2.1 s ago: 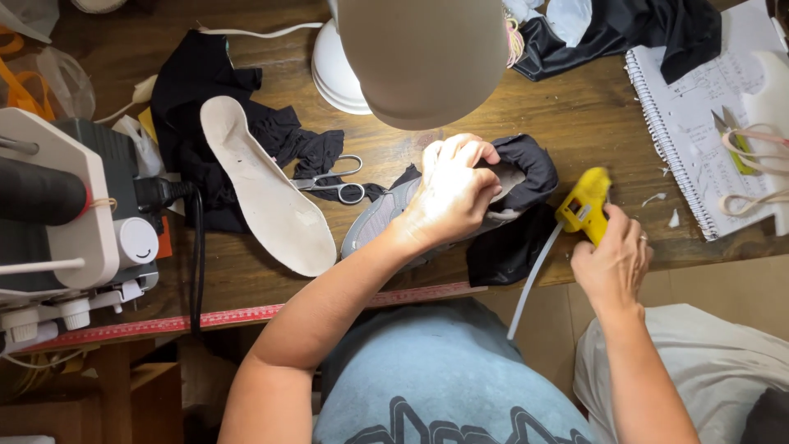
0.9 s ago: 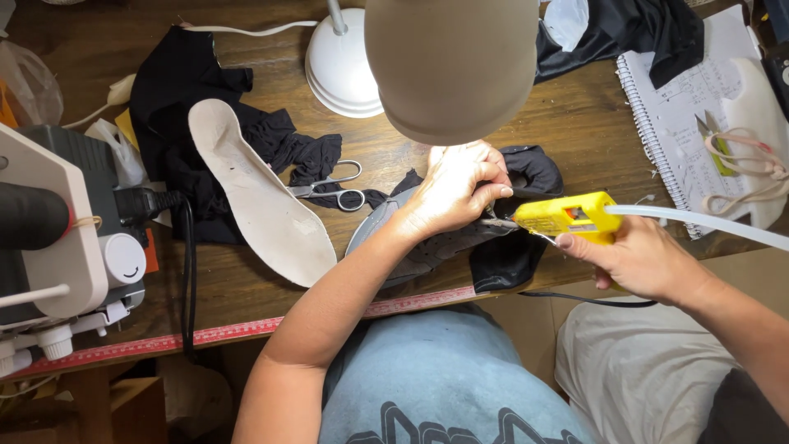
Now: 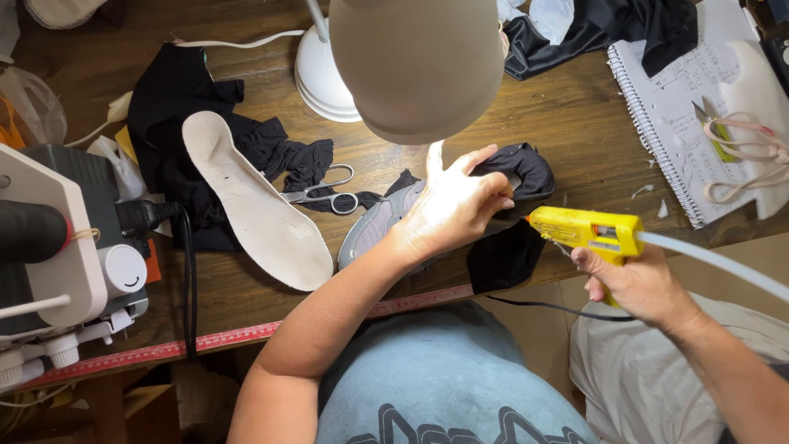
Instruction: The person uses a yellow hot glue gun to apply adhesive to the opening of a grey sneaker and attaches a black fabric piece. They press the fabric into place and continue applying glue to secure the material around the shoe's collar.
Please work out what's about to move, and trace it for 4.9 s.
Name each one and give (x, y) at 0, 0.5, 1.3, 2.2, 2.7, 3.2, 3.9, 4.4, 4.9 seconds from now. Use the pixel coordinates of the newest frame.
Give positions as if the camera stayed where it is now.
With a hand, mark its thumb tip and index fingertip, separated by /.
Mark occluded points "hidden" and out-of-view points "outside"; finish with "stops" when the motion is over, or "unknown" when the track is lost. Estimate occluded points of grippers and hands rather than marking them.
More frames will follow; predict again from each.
yellow hot glue gun: (592, 234) (597, 245) (639, 192) (652, 202) stops
grey sneaker: (401, 222) (423, 224) (429, 231) (432, 229) (425, 226) (427, 223) (434, 225) (437, 231) (459, 236)
black fabric piece: (525, 170) (530, 177) (533, 185) (544, 186) (537, 182) (525, 179) (519, 164) (523, 162) (504, 146)
left hand: (508, 201)/(504, 202) (531, 226)/(520, 220) (508, 229)/(530, 232) (516, 236)/(536, 216) (515, 222)/(493, 225) (508, 229)/(501, 220) (509, 222)/(509, 208) (511, 223)/(508, 208) (507, 223)/(513, 195)
right hand: (574, 252)/(575, 259) (576, 249)/(562, 265) (614, 217)/(669, 184) (566, 174)/(565, 175) (575, 186)/(578, 181) (555, 185)/(559, 183) (545, 192)/(535, 187) (537, 203)/(532, 204) (523, 206)/(513, 185)

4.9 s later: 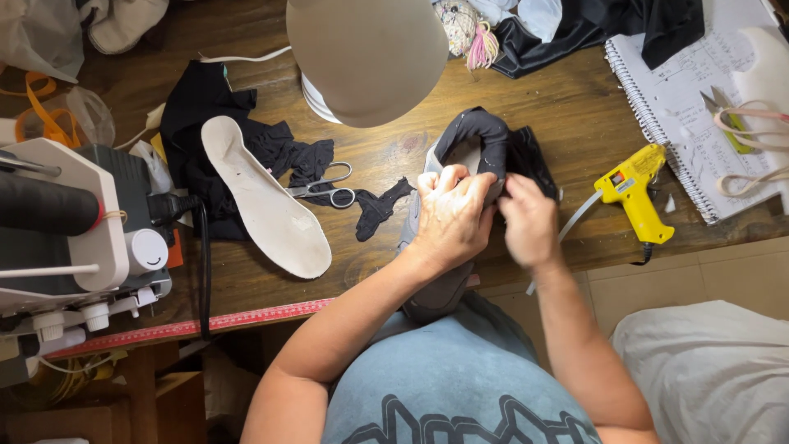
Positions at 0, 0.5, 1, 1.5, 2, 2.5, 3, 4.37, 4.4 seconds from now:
grey sneaker: (444, 222) (449, 232) (456, 231) (450, 225) (461, 225) (458, 225) (465, 223) (456, 226) (452, 226)
black fabric piece: (486, 136) (472, 132) (479, 137) (479, 133) (464, 133) (460, 134) (463, 138) (472, 138) (471, 137)
left hand: (491, 210)/(494, 181) (462, 176)/(419, 126) (438, 150)/(432, 129) (451, 137)/(437, 128) (429, 118)/(427, 117) (420, 131)/(440, 122) (428, 135)/(426, 127) (452, 134)/(460, 111) (452, 132)/(462, 110)
right hand: (508, 194)/(500, 174) (475, 180)/(501, 184) (489, 177)/(510, 181) (505, 135)/(505, 122) (475, 156)/(489, 129) (463, 117)/(459, 110) (482, 114)/(477, 118) (496, 148)/(492, 155) (497, 150)/(494, 156)

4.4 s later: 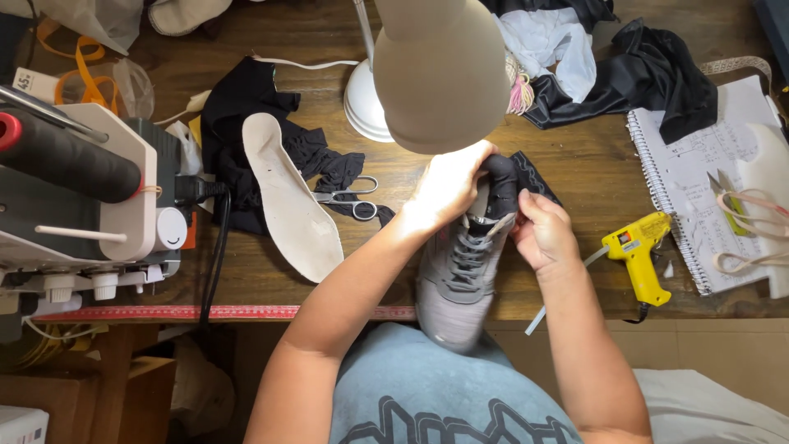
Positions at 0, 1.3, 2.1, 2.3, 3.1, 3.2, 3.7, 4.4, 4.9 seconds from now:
yellow hot glue gun: (639, 247) (639, 247) (639, 247) (639, 247) (606, 242) (537, 246) (474, 236) (483, 222) (475, 219)
grey sneaker: (469, 257) (481, 270) (464, 278) (464, 279) (461, 287) (461, 287) (446, 287) stops
black fabric piece: (501, 176) (442, 208) (396, 233) (397, 241) (402, 249) (400, 249) (389, 252) (385, 246) (382, 237)
left hand: (486, 169)/(499, 151) (434, 214)/(423, 183) (395, 205)/(391, 210) (398, 220)/(400, 204) (406, 241)/(413, 235) (404, 243)/(405, 237) (393, 238)/(387, 240) (392, 236)/(383, 240) (395, 250)/(390, 250)
right hand: (521, 192)/(517, 197) (484, 224)/(511, 224) (537, 215)/(554, 204) (610, 274)/(662, 248) (634, 271)/(625, 251) (567, 281)/(550, 250) (481, 270)/(481, 254) (483, 258)/(489, 253) (477, 253)/(485, 253)

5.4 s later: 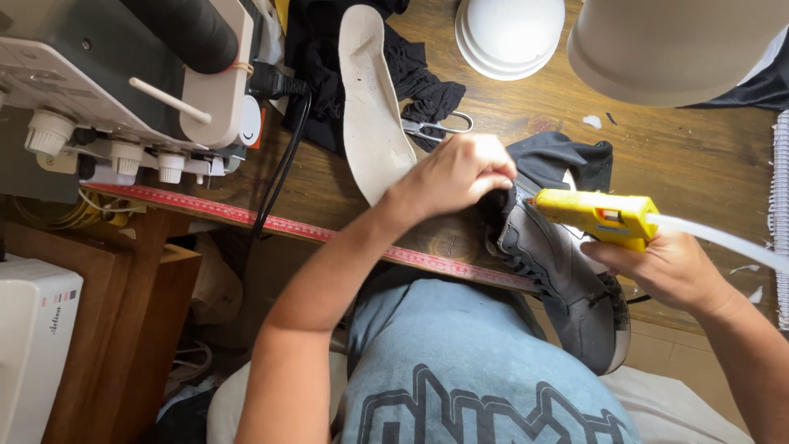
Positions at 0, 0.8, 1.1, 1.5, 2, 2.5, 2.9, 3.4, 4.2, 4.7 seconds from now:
yellow hot glue gun: (600, 218) (592, 228) (591, 231) (590, 234) (610, 215) (624, 227) (639, 239) (650, 247) outside outside
grey sneaker: (560, 269) (563, 270) (564, 269) (566, 271) (567, 272) (568, 274) (570, 277) (567, 267) (701, 348) (660, 246)
black fabric piece: (496, 203) (501, 204) (502, 205) (507, 206) (496, 201) (500, 205) (506, 211) (504, 195) (666, 303) (627, 173)
left hand: (511, 187)/(512, 180) (521, 186)/(515, 181) (530, 185)/(525, 179) (540, 189)/(536, 182) (540, 183)/(536, 171) (509, 253)/(526, 202) (507, 246)/(506, 144) (482, 170)/(482, 147) (619, 324)/(705, 262) (603, 243)/(595, 204)
right hand: (589, 252)/(582, 232) (585, 256)/(583, 231) (586, 261)/(585, 240) (588, 263)/(587, 230) (602, 255)/(602, 244) (620, 258)/(627, 243) (623, 268)/(636, 248) (623, 275)/(631, 249) (751, 335)/(774, 325) outside

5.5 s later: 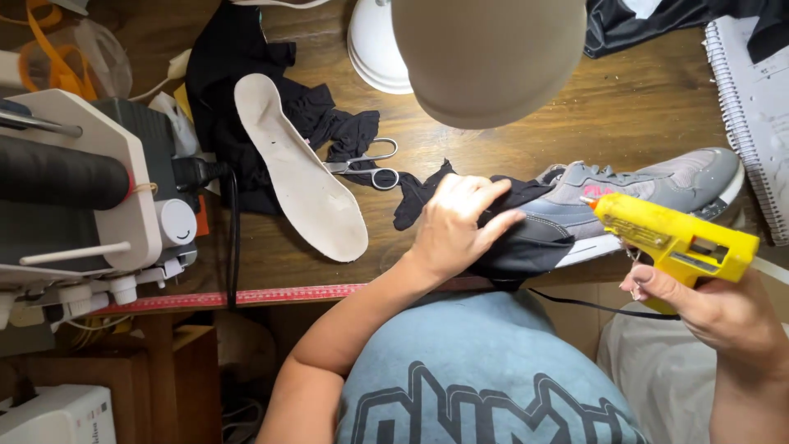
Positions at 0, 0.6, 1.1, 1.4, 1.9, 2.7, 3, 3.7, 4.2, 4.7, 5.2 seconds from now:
yellow hot glue gun: (676, 243) (631, 248) (624, 237) (621, 220) (613, 229) (613, 247) (632, 248) (585, 266) (614, 199) (555, 181) (612, 179)
grey sneaker: (616, 206) (609, 203) (596, 194) (595, 197) (590, 201) (590, 204) (584, 203) (589, 204) (572, 209) (578, 216) (575, 226)
black fabric piece: (520, 195) (530, 182) (508, 179) (521, 182) (519, 184) (509, 191) (497, 192) (497, 194) (495, 196) (483, 193) (492, 191)
left hand: (519, 213)/(509, 187) (518, 197)/(527, 174) (518, 175)/(511, 176) (515, 174)/(502, 161) (511, 177)/(498, 152) (517, 207)/(506, 182) (507, 222)/(518, 217) (505, 261)/(515, 248) (500, 275)/(510, 249) (488, 259)/(508, 252) (501, 254)/(509, 249)
right hand: (637, 272)/(641, 274) (602, 272)/(596, 257) (596, 257)/(594, 252) (593, 244)/(589, 227) (584, 254)/(584, 241) (577, 260)/(578, 262) (593, 260)/(589, 248) (589, 271)/(600, 250) (595, 251)/(655, 194) (539, 225)/(587, 204) (584, 222)/(633, 193)

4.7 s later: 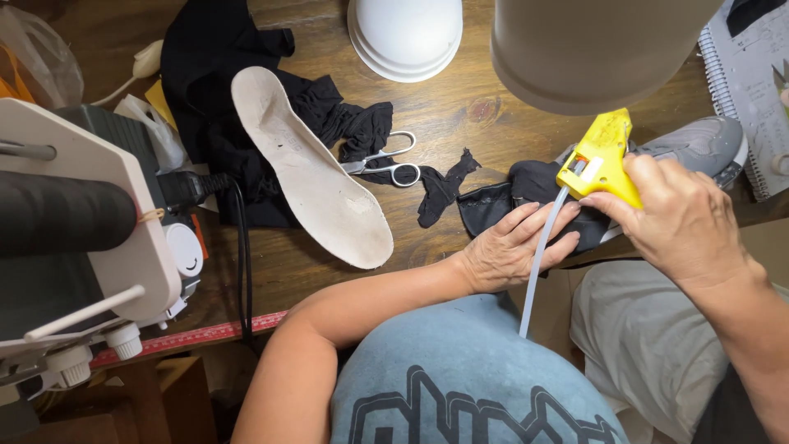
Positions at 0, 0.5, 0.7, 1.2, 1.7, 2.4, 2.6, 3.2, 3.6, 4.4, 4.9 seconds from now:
yellow hot glue gun: (600, 160) (657, 151) (608, 162) (625, 144) (701, 222) (630, 288) (632, 292) (618, 265) (614, 257) (597, 264) (593, 256)
grey sneaker: (623, 191) (622, 201) (625, 196) (624, 198) (634, 195) (653, 194) (653, 194) (652, 191) (651, 190) (646, 187) (646, 186)
black fabric piece: (535, 181) (548, 178) (542, 176) (547, 177) (558, 178) (577, 191) (578, 190) (587, 185) (584, 184) stops
left hand: (553, 247)/(573, 237) (569, 240)/(577, 234) (564, 239)/(574, 236) (565, 240)/(575, 238) (526, 209)/(536, 148) (571, 222)/(569, 206) (561, 210)/(569, 206) (556, 195)/(559, 199) (555, 189)/(556, 196) (552, 187)/(551, 193) (551, 199)/(549, 204)
right hand: (589, 206)/(636, 178) (634, 196)/(680, 162) (605, 203)/(645, 173) (616, 190)/(669, 161) (662, 260)/(684, 238) (592, 292)/(592, 293) (590, 296)/(594, 292) (584, 273)/(582, 280) (583, 264)/(593, 288) (565, 266)/(571, 265) (565, 260)/(566, 272)

